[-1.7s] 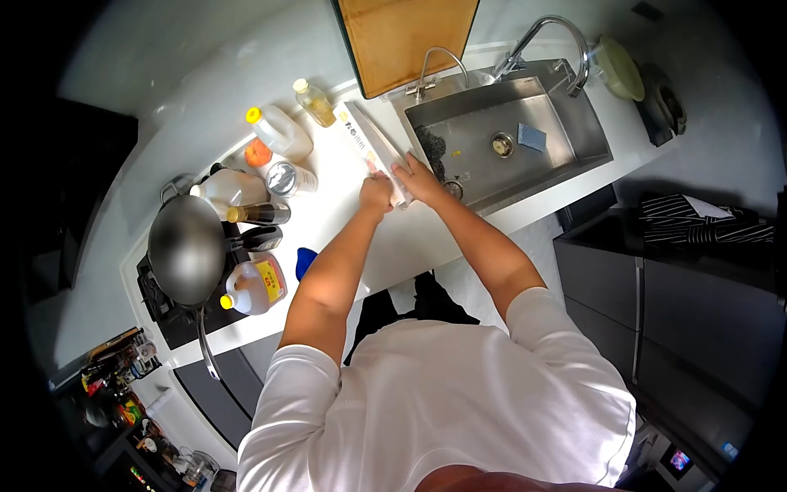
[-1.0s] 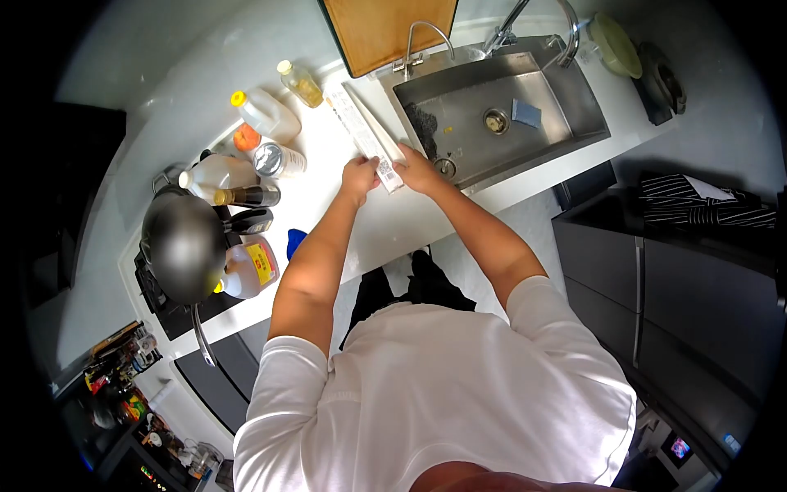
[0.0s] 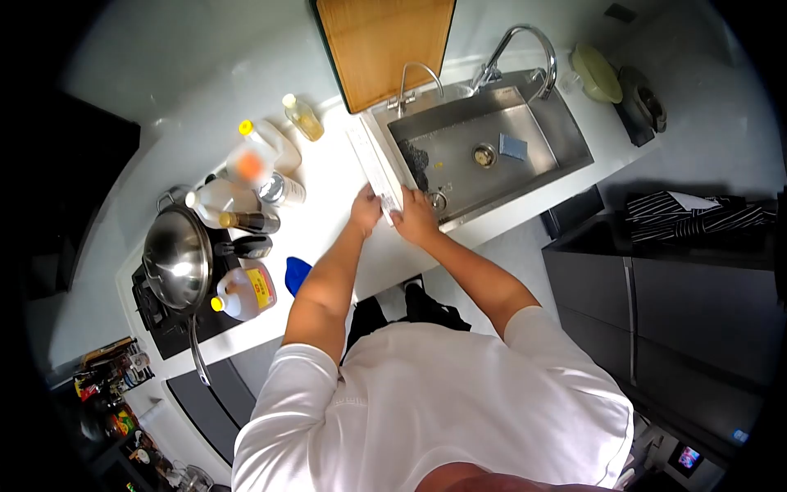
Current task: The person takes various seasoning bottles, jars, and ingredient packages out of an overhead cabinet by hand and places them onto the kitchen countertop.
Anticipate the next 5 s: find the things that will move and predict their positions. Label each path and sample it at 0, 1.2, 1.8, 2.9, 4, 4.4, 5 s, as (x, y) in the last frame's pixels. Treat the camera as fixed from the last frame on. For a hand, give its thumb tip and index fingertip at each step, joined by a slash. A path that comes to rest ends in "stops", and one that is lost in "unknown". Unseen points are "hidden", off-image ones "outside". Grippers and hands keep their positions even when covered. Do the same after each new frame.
long white wrap box: (379, 166) (392, 177) (385, 189) (375, 205) (448, 202) (528, 204) (616, 172)
left hand: (380, 198)/(379, 184) (394, 211)/(387, 199) (384, 216)/(385, 210) (369, 214)/(377, 216) (437, 227)/(438, 216) (515, 224)/(516, 218) (607, 176)/(603, 173)
right hand: (394, 213)/(406, 185) (404, 216)/(414, 187) (404, 221)/(400, 203) (390, 224)/(379, 229) (434, 269)/(445, 240) (516, 255)/(520, 230) (618, 190)/(620, 184)

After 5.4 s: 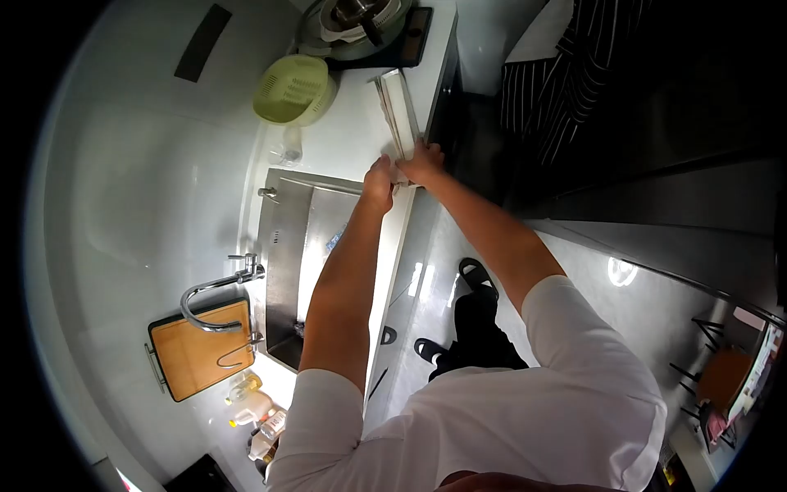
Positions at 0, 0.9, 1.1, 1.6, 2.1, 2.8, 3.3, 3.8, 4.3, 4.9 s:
red and white seasoning bag: hidden hidden hidden hidden hidden (207, 460) (291, 400) (244, 361) (244, 381) (246, 379)
left hand: (385, 155)/(388, 154) (274, 438)/(281, 427) outside unknown
right hand: (395, 165)/(422, 138) (263, 425)/(255, 413) outside unknown

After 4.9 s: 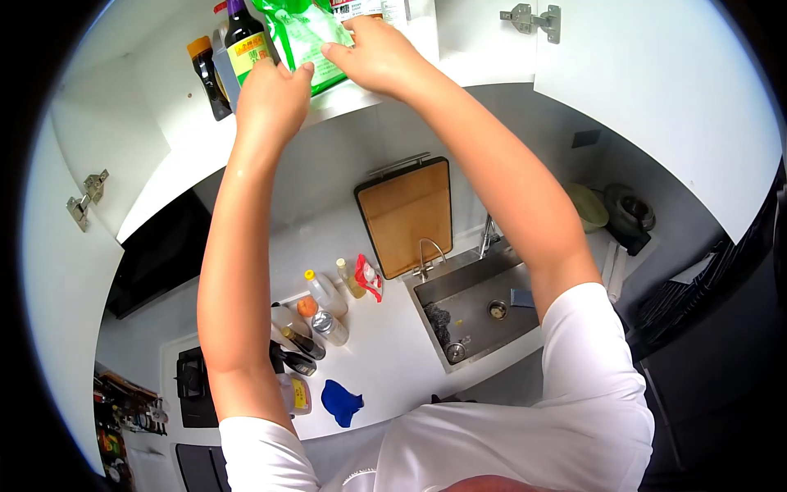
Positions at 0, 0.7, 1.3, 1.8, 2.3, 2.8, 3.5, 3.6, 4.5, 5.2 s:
green seasoning bag: (305, 43) (393, 45) (373, 313) (347, 310) stops
purple-necked soy sauce bottle with green label: (247, 47) (247, 47) (247, 47) (247, 47) (247, 47) (247, 47) (247, 47) (247, 47) (245, 66) (357, 270)
left hand: (311, 62)/(278, 70) (395, 131)/(344, 68) (387, 343)/(380, 332) (359, 327)/(348, 323) (363, 333)/(359, 326) (358, 278)/(355, 272) (232, 97)/(227, 90) (233, 96)/(228, 89) (215, 92)/(204, 94) (394, 311)/(331, 268)
right hand: (328, 50)/(346, 38) (377, 59)/(373, 45) (376, 331)/(381, 320) (356, 326)/(358, 308) (372, 327)/(369, 311) (363, 229)/(353, 208) (282, 78)/(297, 75) (274, 77)/(301, 76) (226, 80)/(255, 61) (368, 299)/(374, 245)

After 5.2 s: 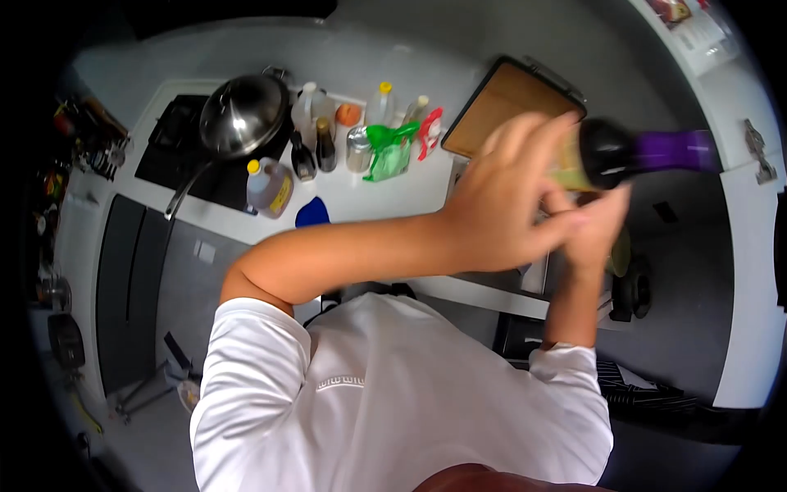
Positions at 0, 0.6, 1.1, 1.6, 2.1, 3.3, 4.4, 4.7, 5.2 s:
purple-necked soy sauce bottle with green label: (603, 155) (353, 194) (323, 168) stops
purple-necked soy sauce bottle with pale label: hidden hidden hidden hidden hidden (630, 162) (348, 163) (349, 165) (348, 171)
left hand: (571, 217)/(565, 120) (367, 197)/(345, 186) (336, 170)/(311, 163) (357, 197)/(345, 177) unknown
right hand: (540, 176)/(586, 138) (354, 204)/(360, 184) (327, 182)/(337, 164) (386, 204)/(385, 178) unknown

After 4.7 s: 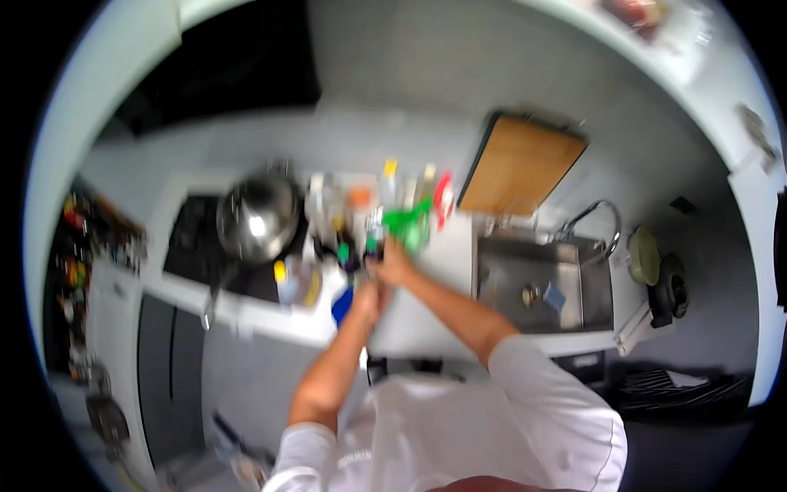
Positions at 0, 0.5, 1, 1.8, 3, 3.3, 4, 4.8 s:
cooking wine jug with red cap: hidden hidden outside hidden (414, 309) (404, 301) (399, 305) (378, 293)
left hand: (382, 280)/(381, 273) (457, 75)/(465, 28) outside outside (401, 337)/(397, 310) (393, 331)/(390, 307) (398, 327)/(389, 302) (388, 307)/(365, 282)
right hand: (368, 264)/(381, 240) (597, 17)/outside unknown

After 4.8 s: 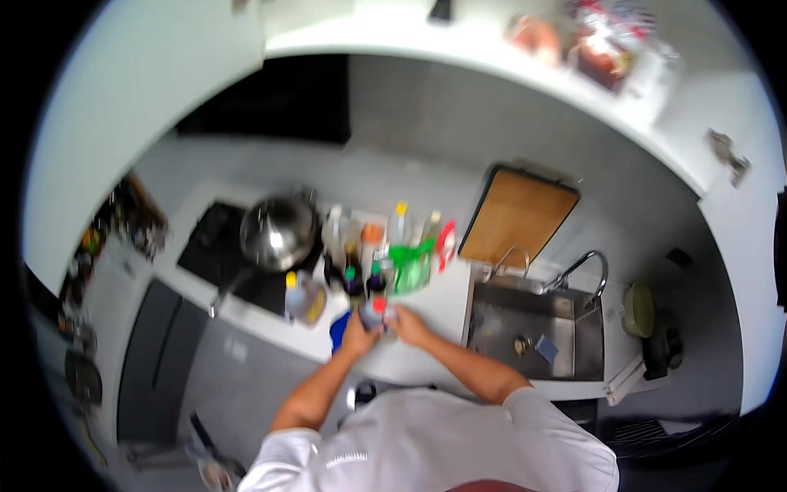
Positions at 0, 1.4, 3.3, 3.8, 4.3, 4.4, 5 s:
cooking wine jug with red cap: (375, 315) (353, 317) (343, 314) stops
dark sauce bottle with orange cap: (440, 10) hidden hidden hidden hidden hidden (494, 242)
left hand: (382, 328)/(365, 303) (355, 325)/(331, 307) unknown
right hand: (386, 317)/(390, 309) (366, 316)/(367, 308) unknown

